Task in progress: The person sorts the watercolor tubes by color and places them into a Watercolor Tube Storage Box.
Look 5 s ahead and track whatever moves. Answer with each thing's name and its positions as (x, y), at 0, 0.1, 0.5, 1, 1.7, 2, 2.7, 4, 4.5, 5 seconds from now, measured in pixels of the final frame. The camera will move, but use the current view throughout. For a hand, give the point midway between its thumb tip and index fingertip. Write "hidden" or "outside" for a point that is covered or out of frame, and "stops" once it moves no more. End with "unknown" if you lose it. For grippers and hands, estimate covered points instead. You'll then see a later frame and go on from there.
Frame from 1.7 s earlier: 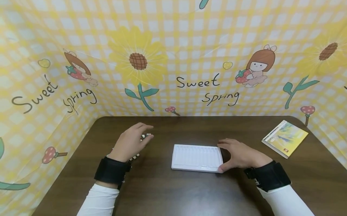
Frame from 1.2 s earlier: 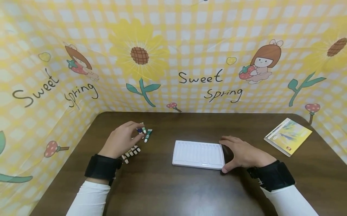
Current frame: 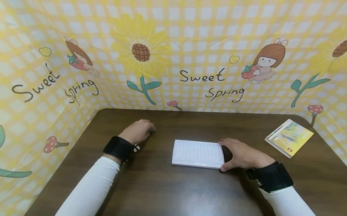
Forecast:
dark green paint tube: (150, 131) (153, 133) (159, 139) (155, 137) (160, 138) (163, 139) hidden hidden hidden (178, 149)
left hand: (147, 131) (149, 132) (154, 136) (151, 138) (155, 139) (158, 140) (175, 146) (175, 148) stops

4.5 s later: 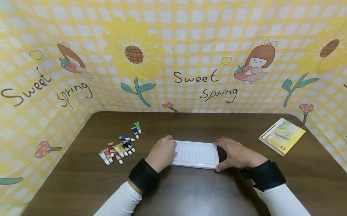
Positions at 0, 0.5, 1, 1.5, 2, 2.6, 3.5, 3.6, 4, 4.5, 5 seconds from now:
light green paint tube: (138, 127) (138, 127) (138, 127) (138, 127) (140, 128) (141, 129) (157, 132) stops
left hand: (171, 149) (171, 151) (170, 152) (171, 150) (144, 129) (136, 126) (150, 131) stops

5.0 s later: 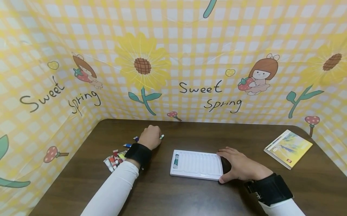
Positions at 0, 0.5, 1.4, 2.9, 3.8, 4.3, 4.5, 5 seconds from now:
light green paint tube: (161, 137) (170, 141) hidden hidden hidden hidden hidden (180, 161)
left hand: (155, 138) (164, 143) (177, 156) (176, 160) (176, 161) (176, 160) (177, 159) (166, 147)

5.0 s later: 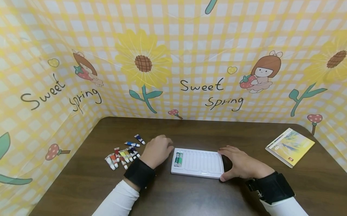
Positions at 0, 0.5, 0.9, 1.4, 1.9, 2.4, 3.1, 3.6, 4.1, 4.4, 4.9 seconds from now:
dark blue paint tube: (140, 139) (143, 141) (147, 143) (152, 142) (156, 143) (157, 143) (155, 142) (155, 142) (156, 142) (157, 143) (170, 145)
left hand: (167, 145) (139, 139) (141, 141) (147, 142) (150, 143) (151, 144) (150, 142) (150, 143) (151, 143) (153, 144) (165, 146)

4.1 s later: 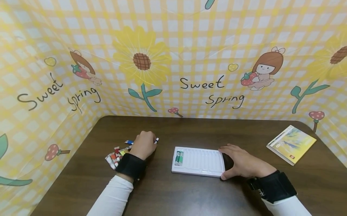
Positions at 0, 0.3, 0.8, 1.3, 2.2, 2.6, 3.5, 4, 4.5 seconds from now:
dark blue paint tube: (156, 141) (157, 142) (170, 144) (182, 148) hidden hidden hidden hidden (185, 159)
left hand: (151, 142) (153, 143) (165, 145) (176, 151) (180, 155) (180, 156) (180, 157) (180, 157) (169, 143)

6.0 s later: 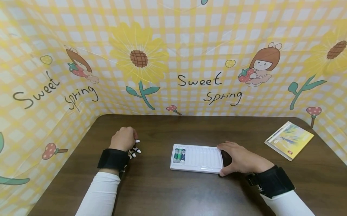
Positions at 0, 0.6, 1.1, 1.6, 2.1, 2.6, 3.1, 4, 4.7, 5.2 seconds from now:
bright blue paint tube: (137, 142) (136, 140) (136, 139) (136, 138) (135, 138) (135, 138) (135, 139) (155, 137) (182, 147) (189, 148)
left hand: (131, 139) (130, 139) (129, 138) (129, 138) (129, 139) (129, 139) (128, 139) (149, 137) (176, 147) (181, 150)

